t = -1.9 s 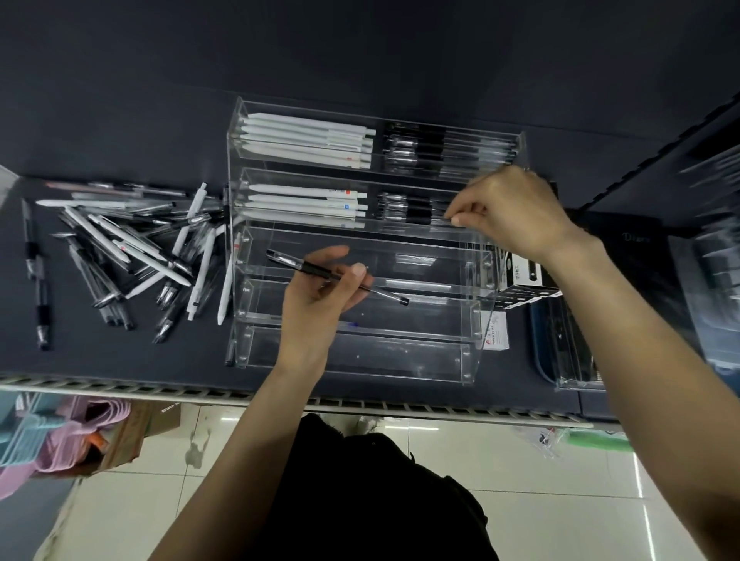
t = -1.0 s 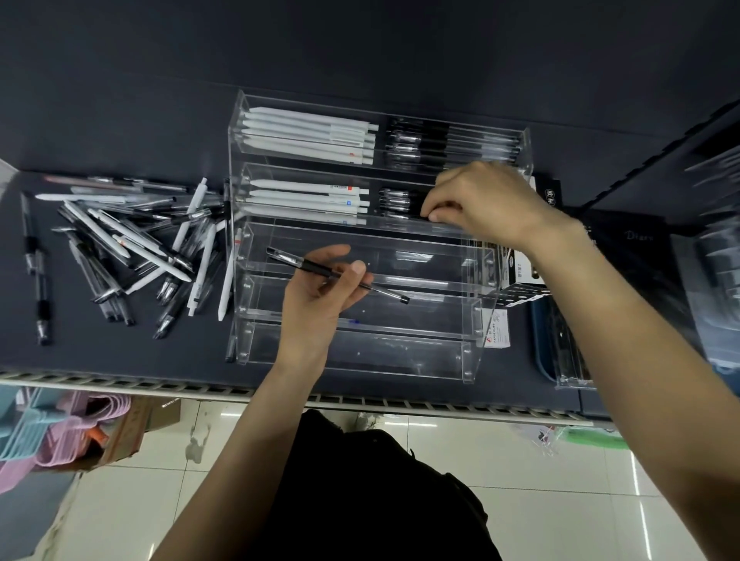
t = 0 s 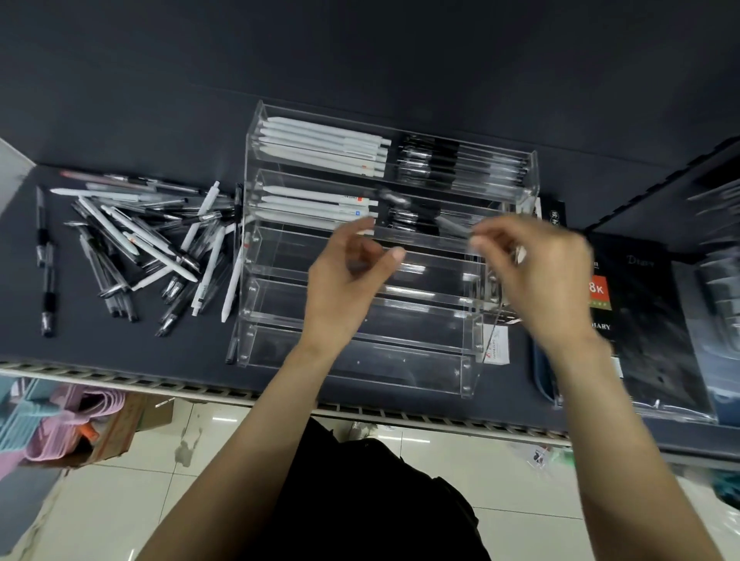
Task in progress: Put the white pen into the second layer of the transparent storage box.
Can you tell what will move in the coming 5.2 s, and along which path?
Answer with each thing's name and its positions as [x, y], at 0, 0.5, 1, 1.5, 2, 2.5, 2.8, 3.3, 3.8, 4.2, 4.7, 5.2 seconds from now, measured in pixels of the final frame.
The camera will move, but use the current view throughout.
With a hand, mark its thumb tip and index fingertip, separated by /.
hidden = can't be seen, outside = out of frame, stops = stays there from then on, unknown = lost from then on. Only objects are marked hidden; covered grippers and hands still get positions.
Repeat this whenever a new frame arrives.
black gel pen: [49, 290] [49, 290] [49, 290] [49, 290] [49, 290] [67, 289] [55, 282] [34, 283] [7, 285] [0, 303] [10, 325] [9, 330]
black gel pen: hidden hidden hidden hidden hidden hidden hidden hidden hidden [24, 213] [8, 297] [31, 305]
white pen: hidden hidden hidden hidden hidden hidden hidden [52, 252] [51, 297] [45, 307] [40, 330] [34, 335]
left hand: [400, 249]/[379, 222] [389, 227]/[391, 220] [388, 222]/[387, 217] [304, 238]/[314, 228] [30, 304]/[5, 298] [77, 291]/[62, 281] [61, 277]/[70, 277] [43, 256]/[70, 241] [29, 270]/[45, 260] [11, 287]/[30, 277] [5, 294]/[37, 279] [13, 297]/[38, 278]
right hand: [468, 237]/[472, 232] [499, 234]/[491, 237] [475, 233]/[457, 232] [419, 240]/[403, 219] [143, 312]/[133, 287] [148, 258]/[174, 233] [133, 248]/[168, 242] [41, 273]/[76, 294] [33, 295]/[50, 294] [30, 231]/[4, 220] outside outside

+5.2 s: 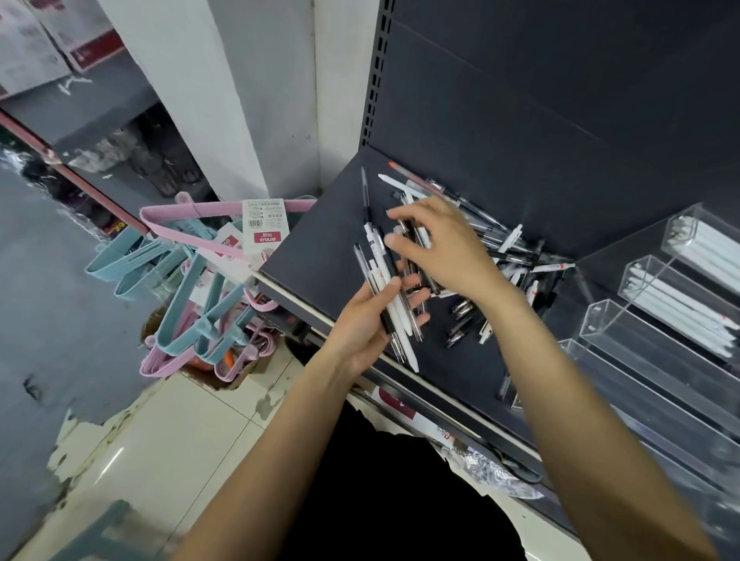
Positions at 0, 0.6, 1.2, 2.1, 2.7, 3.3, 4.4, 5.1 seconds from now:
black gel pen: [379, 303] [364, 304] [352, 294] [388, 324] [342, 294] [351, 297] [502, 325] [600, 372]
black gel pen: [401, 289] [375, 282] [363, 284] [397, 317] [348, 290] [425, 298] [511, 324] [599, 368]
white pen: [394, 316] [380, 311] [363, 292] [402, 316] [350, 283] [360, 290] [508, 318] [585, 357]
white pen: [388, 278] [403, 186] [362, 269] [407, 299] [349, 273] [360, 280] [521, 310] [701, 300]
left hand: [399, 279]/[411, 267] [373, 276]/[384, 264] [361, 265]/[368, 248] [404, 306]/[417, 287] [354, 277]/[358, 258] [365, 285]/[372, 268] [525, 318]/[547, 301] [608, 351]/[625, 335]
right hand: [384, 236]/[385, 219] [420, 230]/[429, 229] [401, 319]/[413, 310] [383, 260]/[386, 249] [389, 329]/[407, 325] [458, 278]/[470, 259] [546, 351]/[555, 343] outside

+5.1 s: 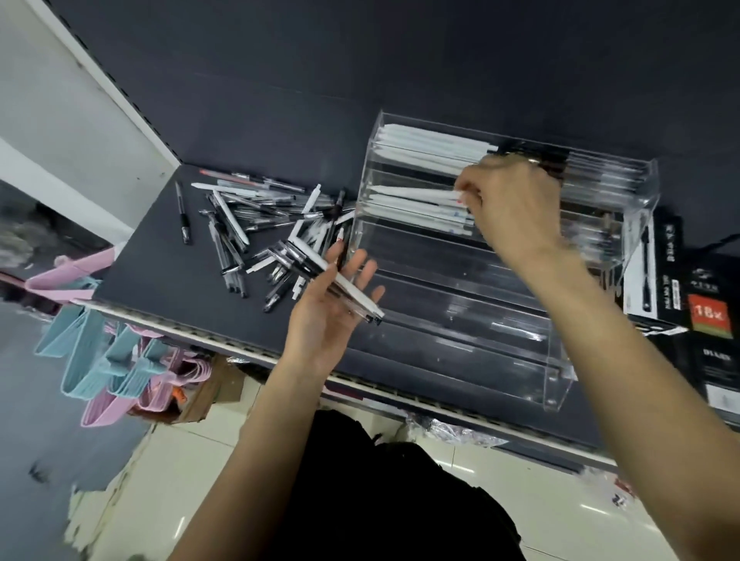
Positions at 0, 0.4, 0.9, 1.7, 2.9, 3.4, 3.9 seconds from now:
black gel pen: [330, 285] [338, 280] [340, 261] [322, 262] [424, 272] [422, 263] [484, 266]
black gel pen: [334, 282] [343, 278] [346, 260] [328, 257] [559, 249] [533, 293] hidden
white pen: [339, 278] [350, 271] [355, 250] [412, 197] [418, 203] stops
left hand: [335, 264]/[347, 245] [347, 261]/[361, 242] [351, 240]/[370, 218] [327, 242]/[353, 239] [448, 265]/[428, 244] [411, 253]/[432, 257] [476, 259]/[467, 257]
right hand: [468, 184]/[462, 183] [471, 202]/[460, 204] [363, 269]/[370, 261] [434, 201]/[439, 195] [572, 258]/[572, 250] [555, 286]/[545, 288] [542, 274]/[533, 251]

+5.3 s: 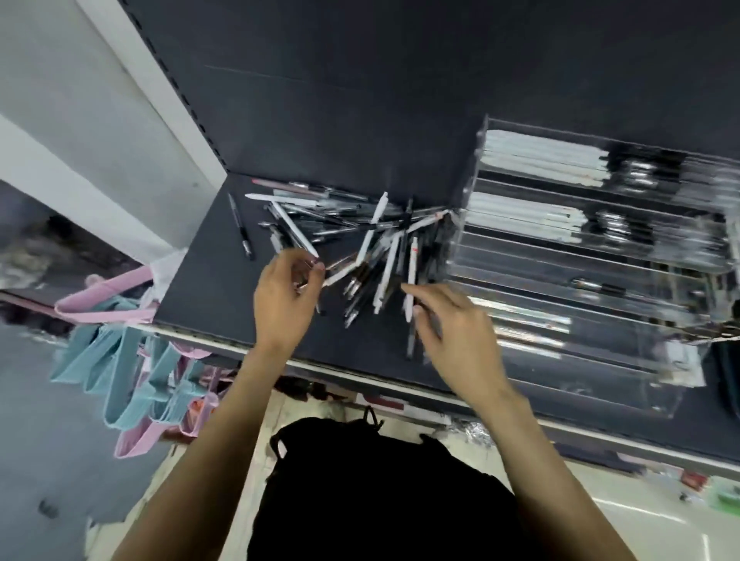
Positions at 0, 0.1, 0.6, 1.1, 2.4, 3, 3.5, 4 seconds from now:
frosted translucent pen: hidden hidden [281, 268] [272, 273] [235, 287] [205, 308] [182, 299] [253, 311]
white pen with red mark: [412, 278] [412, 278] [400, 264] [398, 254] [235, 285] [200, 302] [246, 300] [260, 294]
black gel pen: hidden hidden hidden [395, 325] [247, 280] [203, 292] [186, 288] [260, 307]
black gel pen: hidden hidden hidden hidden [217, 292] [180, 306] [161, 304] [240, 311]
left hand: [318, 262]/[312, 261] [290, 258]/[271, 262] [294, 270]/[269, 247] [273, 277]/[270, 276] [245, 280]/[261, 271] [201, 289]/[204, 277] [188, 286]/[178, 268] [258, 305]/[273, 282]
right hand: [422, 306]/[405, 286] [381, 303]/[373, 280] [380, 281]/[407, 264] [388, 264]/[409, 250] [257, 294]/[245, 272] [250, 318]/[256, 303] [292, 305]/[281, 300] [233, 261]/[234, 246]

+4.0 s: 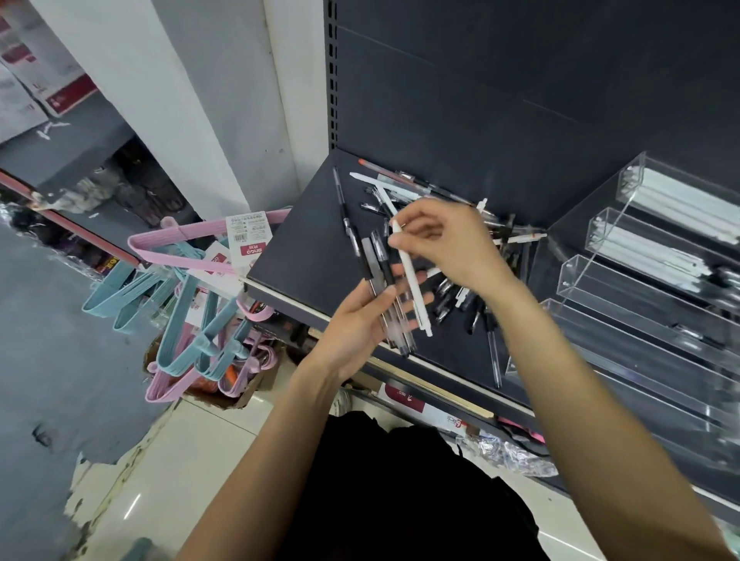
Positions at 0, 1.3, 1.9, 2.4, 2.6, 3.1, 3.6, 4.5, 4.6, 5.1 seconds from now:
frosted translucent pen: [384, 291] [397, 295] [532, 292] [644, 367] [657, 354] [598, 349] stops
white pen with red mark: [412, 278] [391, 295] [528, 296] [624, 371] [608, 375] [524, 360] [527, 353] [705, 235] [686, 241] [652, 243]
black gel pen: [393, 289] [386, 301] [518, 303] [624, 385] [602, 385] [518, 370] [522, 363] [573, 324] [558, 322] [569, 298]
black gel pen: [372, 289] [374, 301] [516, 302] [624, 386] [602, 390] [512, 374] [518, 366] [572, 325] [557, 322] [570, 302]
left hand: [393, 287]/[410, 267] [394, 297]/[407, 276] [531, 292]/[548, 279] [642, 377]/[637, 382] [612, 372]/[621, 371] [522, 354]/[534, 351] [530, 347]/[538, 341] [579, 314]/[599, 298] [560, 310]/[581, 298] [557, 280]/[583, 277]
right hand: [387, 240]/[392, 225] [376, 252]/[387, 245] [557, 337]/[557, 324] [673, 409]/[669, 404] [678, 394]/[677, 390] [631, 354]/[618, 351] [632, 352]/[604, 338] outside [725, 257]/[720, 246] [677, 258]/[671, 251]

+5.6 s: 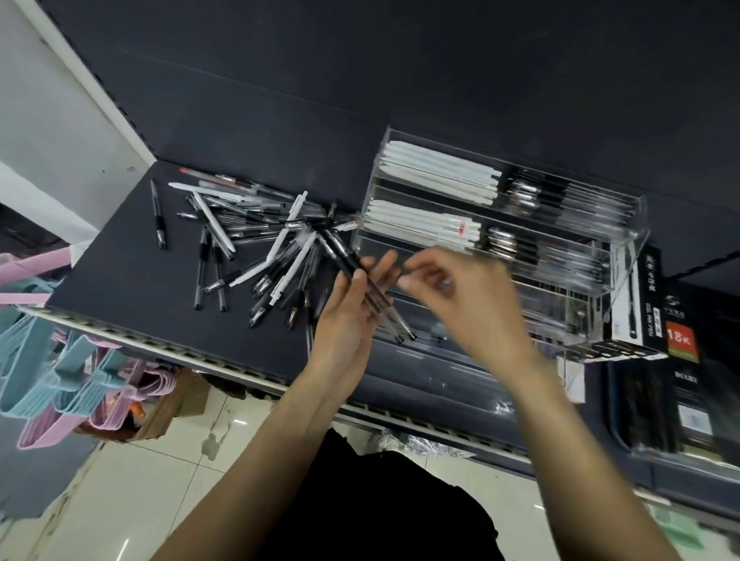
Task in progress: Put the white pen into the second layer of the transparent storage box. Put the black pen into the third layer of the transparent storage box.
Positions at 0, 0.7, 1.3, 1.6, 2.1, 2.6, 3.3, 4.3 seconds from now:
black gel pen: [371, 283] [517, 303] hidden hidden hidden hidden hidden hidden
black gel pen: [360, 288] [415, 328] [500, 314] [530, 307] [528, 307] [528, 307] hidden hidden
black gel pen: [158, 214] [158, 214] [158, 214] [158, 214] [158, 214] [158, 214] [158, 214] [167, 233]
bunch of black and white pens: hidden hidden hidden hidden hidden hidden [205, 218] [177, 216]
left hand: [362, 271]/[382, 259] [419, 321]/[428, 303] [498, 311]/[496, 295] [466, 283]/[456, 267] [477, 293]/[472, 283] [340, 287]/[348, 278] [197, 237]/[158, 210] [169, 245]/[165, 237]
right hand: [399, 280]/[403, 268] [540, 301]/[532, 303] [510, 332]/[508, 316] [552, 307]/[551, 302] [559, 319]/[537, 308] [414, 311]/[397, 298] [204, 249]/[224, 228] [194, 233]/[198, 250]

